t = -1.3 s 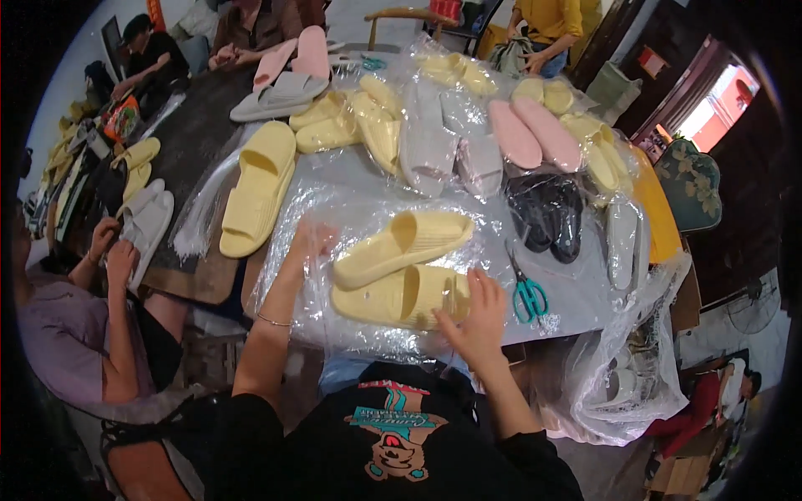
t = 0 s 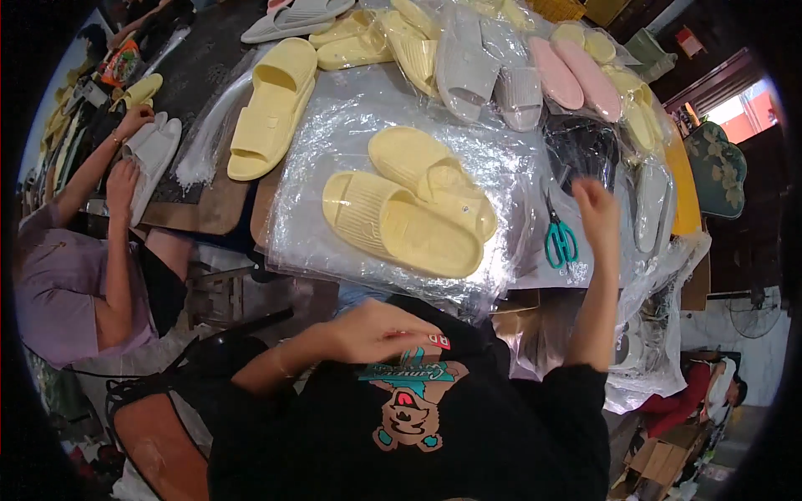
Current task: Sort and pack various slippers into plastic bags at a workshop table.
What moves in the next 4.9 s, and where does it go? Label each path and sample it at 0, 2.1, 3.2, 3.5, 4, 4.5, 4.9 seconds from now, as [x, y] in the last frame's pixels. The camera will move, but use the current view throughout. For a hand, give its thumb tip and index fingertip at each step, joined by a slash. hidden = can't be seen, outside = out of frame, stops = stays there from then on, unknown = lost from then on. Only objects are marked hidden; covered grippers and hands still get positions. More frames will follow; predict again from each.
pair of yellow ribbed slippers: [414, 204] [433, 184] [427, 199] [428, 197] stops
left hand: [422, 343]/[428, 333] [335, 205]/[316, 174] [434, 241]/[440, 207] [434, 239]/[438, 205] [439, 240]/[440, 207] [439, 241]/[439, 205] [361, 204]/[355, 181]
right hand: [572, 189]/[573, 183] [441, 191]/[453, 199] [462, 237]/[467, 234] [465, 236]/[468, 232] [588, 263]/[589, 266] [584, 267]/[591, 265] [511, 241]/[517, 229]

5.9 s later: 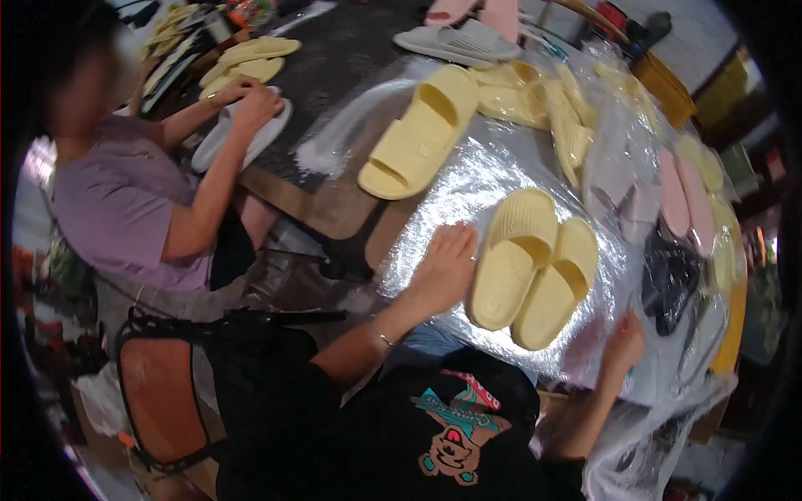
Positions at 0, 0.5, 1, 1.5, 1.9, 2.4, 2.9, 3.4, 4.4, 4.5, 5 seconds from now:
teal-handled scissors: [625, 344] [625, 342] [568, 343] [553, 340] [618, 322] [607, 325] [606, 324] stops
left hand: [469, 265]/[469, 235] [474, 265]/[473, 236] [493, 271]/[502, 259] [512, 287]/[513, 282] [510, 283]/[512, 279] [510, 283]/[509, 280] [510, 284]/[510, 281] [506, 284]/[514, 278] [458, 276]/[454, 240] unknown
right hand: [618, 319]/[623, 314] [622, 358]/[636, 348] [560, 351]/[578, 333] [539, 351]/[557, 352] [605, 329]/[624, 326] [600, 333]/[619, 334] [599, 331]/[619, 334] [597, 332]/[616, 333] [535, 261]/[544, 277] [540, 262]/[547, 277] [525, 261]/[532, 280]

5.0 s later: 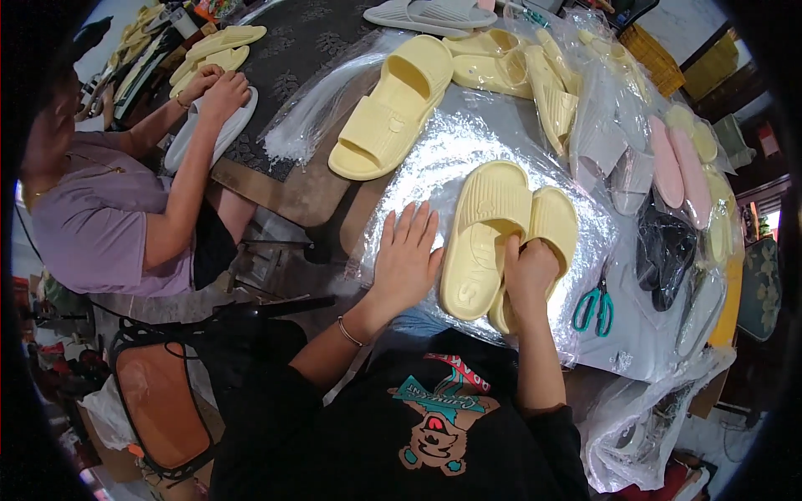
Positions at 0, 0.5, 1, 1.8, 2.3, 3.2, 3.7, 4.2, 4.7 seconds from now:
pair of yellow ribbed slippers: [508, 242] [510, 234] [513, 237] [427, 143] [360, 84] [358, 100] stops
left hand: [437, 252]/[432, 217] [493, 274]/[497, 242] [493, 281]/[500, 262] [442, 195]/[430, 188] [357, 74]/[350, 67] [421, 240]/[428, 214] [391, 250]/[394, 233] [468, 281]/[478, 244] [468, 279]/[479, 242]
right hand: [513, 236]/[521, 255] [508, 259]/[519, 249] [514, 263]/[526, 245] [547, 283]/[558, 266] stops

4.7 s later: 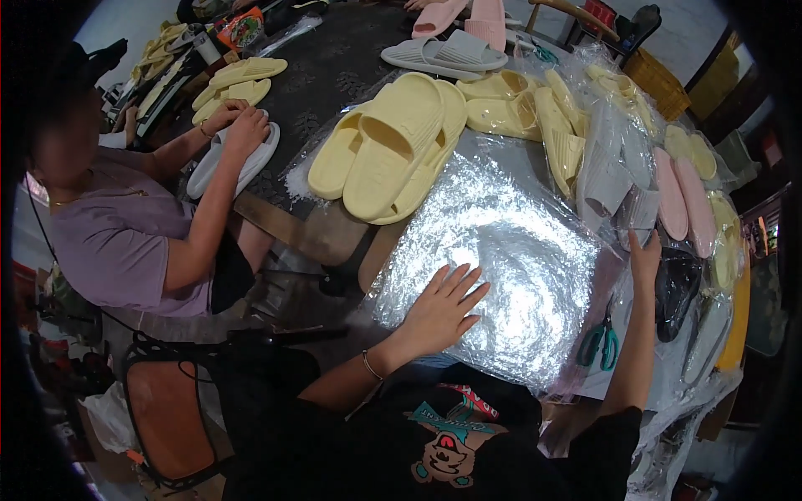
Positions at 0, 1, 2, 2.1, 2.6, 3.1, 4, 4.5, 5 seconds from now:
grey ribbed slipper: [639, 207] [635, 204] [648, 220] [631, 269] [516, 319] [508, 308] [500, 313] [494, 308] [585, 344]
grey ribbed slipper: [603, 173] [603, 173] [581, 175] [573, 210] [531, 260] [534, 246] [528, 250] [533, 254] [633, 313]
clear plastic bag: [620, 180] [617, 178] [611, 203] [597, 249] [531, 292] [526, 287] [509, 294] [499, 295] [472, 300]
left hand: [476, 319]/[487, 284] [477, 318]/[486, 286] [473, 314]/[481, 282] [470, 300]/[474, 269] [458, 268]/[461, 249] [466, 235]/[462, 217] [450, 269]/[447, 254] [434, 246]/[434, 248] [425, 238]/[422, 227]
right hand: [631, 232]/[652, 224] [637, 225]/[632, 223] [629, 257]/[640, 244] [594, 318]/[594, 296] [615, 328]/[626, 315] [619, 332]/[608, 321] [544, 310]/[548, 286] [525, 297]/[526, 278] [618, 341]/[624, 327]

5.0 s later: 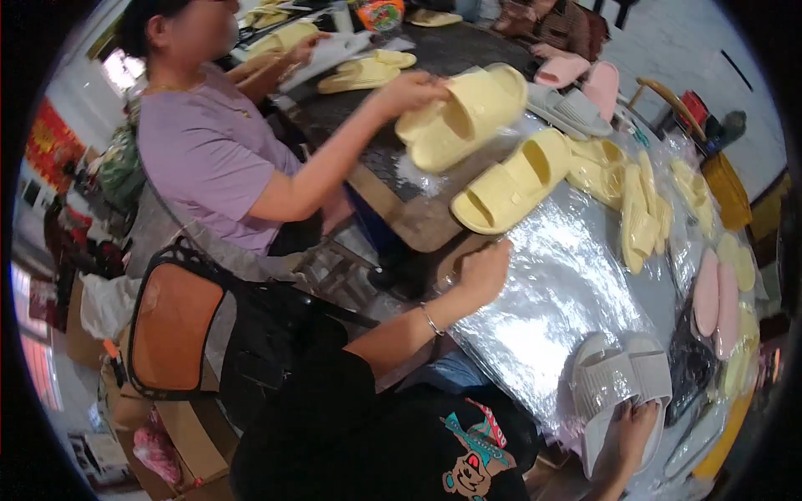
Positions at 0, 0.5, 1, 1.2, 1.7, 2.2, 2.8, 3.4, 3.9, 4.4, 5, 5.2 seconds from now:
teal-handled scissors: [623, 392] [623, 392] [623, 392] [623, 392] [623, 392] [623, 392] [622, 401] [623, 407] [599, 422] [580, 419] [580, 393] [592, 406]
grey ribbed slipper: [601, 398] [667, 380] [554, 326] [557, 334] [556, 324] [558, 315] [564, 308] stops
grey ribbed slipper: [648, 386] [703, 382] [608, 327] [609, 336] [610, 338] [590, 363] stops
clear plastic bag: [533, 319] [552, 325] [534, 296] stops
left hand: [503, 256]/[503, 247] [530, 304]/[545, 278] [524, 306]/[535, 274] [542, 285]/[553, 255] [546, 258]/[547, 225] [544, 253]/[545, 223] [571, 356]/[588, 347] [569, 355]/[576, 351] [569, 349]/[580, 342] [575, 339]/[573, 334] stops
right hand: [628, 407]/[637, 396] [663, 418]/[677, 406] [578, 329]/[579, 337] [578, 336]/[584, 340] [582, 324]/[581, 347] [611, 385]/[618, 381] [603, 410]/[624, 406] [611, 415]/[631, 416] [587, 424]/[606, 416] [557, 418]/[568, 422] [561, 394]/[568, 400] [581, 400]/[584, 407]

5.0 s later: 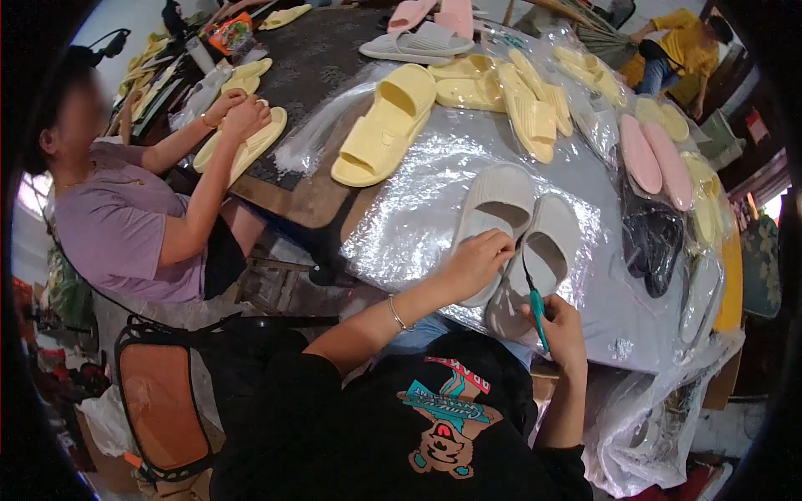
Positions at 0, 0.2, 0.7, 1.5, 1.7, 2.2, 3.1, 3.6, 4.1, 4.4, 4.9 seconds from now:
teal-handled scissors: [535, 301] [560, 310] [609, 295] [608, 300] [608, 300] [608, 300] [608, 300] [608, 300] [608, 300] [608, 300] hidden
grey ribbed slipper: [489, 228] [491, 230] [490, 239] [490, 239] [490, 239] [490, 239] [490, 239] [494, 239] [494, 230] [477, 159] [540, 229]
grey ribbed slipper: [536, 263] [536, 263] [536, 263] [536, 263] [536, 263] [536, 263] [536, 263] [540, 266] [568, 263] [643, 246] [623, 262]
left hand: [511, 255]/[509, 250] [513, 249]/[509, 245] [527, 298]/[522, 293] [534, 372]/[534, 365] [512, 345]/[519, 329] [453, 316]/[456, 312] [512, 231]/[519, 184] [529, 233]/[536, 196] [522, 214]/[531, 166] [496, 147]/[453, 93] [518, 247]/[486, 177]
right hand: [523, 310]/[536, 314] [550, 309]/[558, 314] [608, 299]/[621, 297] [549, 351]/[547, 350] [587, 363]/[582, 364] [550, 369]/[547, 373] [561, 331]/[569, 326] [556, 253]/[569, 215] [582, 255]/[610, 213] [668, 260]/[710, 264] [623, 275]/[666, 275]

